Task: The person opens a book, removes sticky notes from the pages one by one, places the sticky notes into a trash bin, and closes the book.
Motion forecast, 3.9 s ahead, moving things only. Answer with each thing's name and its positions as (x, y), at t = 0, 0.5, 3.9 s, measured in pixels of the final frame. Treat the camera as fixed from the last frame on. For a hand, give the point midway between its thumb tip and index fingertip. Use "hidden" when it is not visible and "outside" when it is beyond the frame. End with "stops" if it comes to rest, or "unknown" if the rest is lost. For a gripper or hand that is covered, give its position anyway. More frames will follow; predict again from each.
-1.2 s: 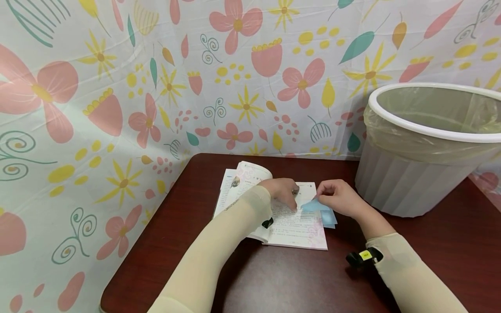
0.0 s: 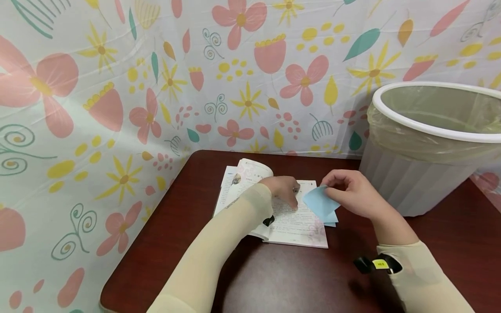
light blue sticky note: (321, 203) (329, 180) hidden
right hand: (331, 189) (336, 163) unknown

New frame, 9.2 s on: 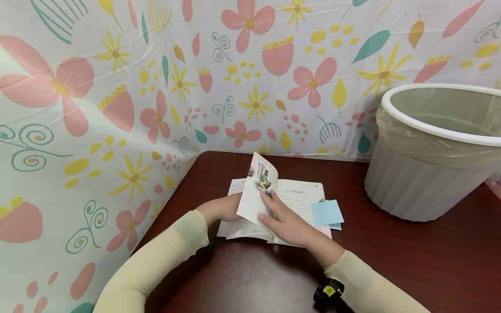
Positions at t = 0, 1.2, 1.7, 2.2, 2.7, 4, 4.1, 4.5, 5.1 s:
left hand: (268, 207) (243, 198) (273, 196) (289, 186) (302, 174) (317, 202) stops
right hand: (268, 202) (266, 224) (275, 218) (300, 204) (322, 195) (335, 201) (335, 201) (334, 203) (332, 205)

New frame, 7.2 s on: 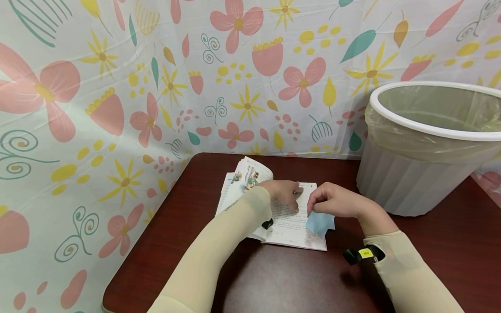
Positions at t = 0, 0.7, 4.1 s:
light blue sticky note: (319, 223) (325, 204) hidden
right hand: (318, 211) (321, 187) (421, 44)

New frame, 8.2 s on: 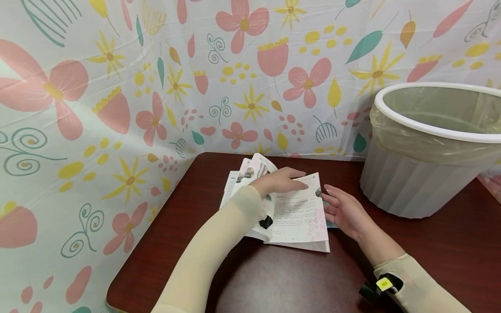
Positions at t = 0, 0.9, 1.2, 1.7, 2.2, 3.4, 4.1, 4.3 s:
left hand: (316, 180) (292, 204) (283, 205) (270, 203) (260, 194) (236, 194) (242, 192) (245, 194)
right hand: (335, 185) (322, 185) (316, 182) (291, 182) (271, 193) (262, 214) (262, 223) (262, 223)

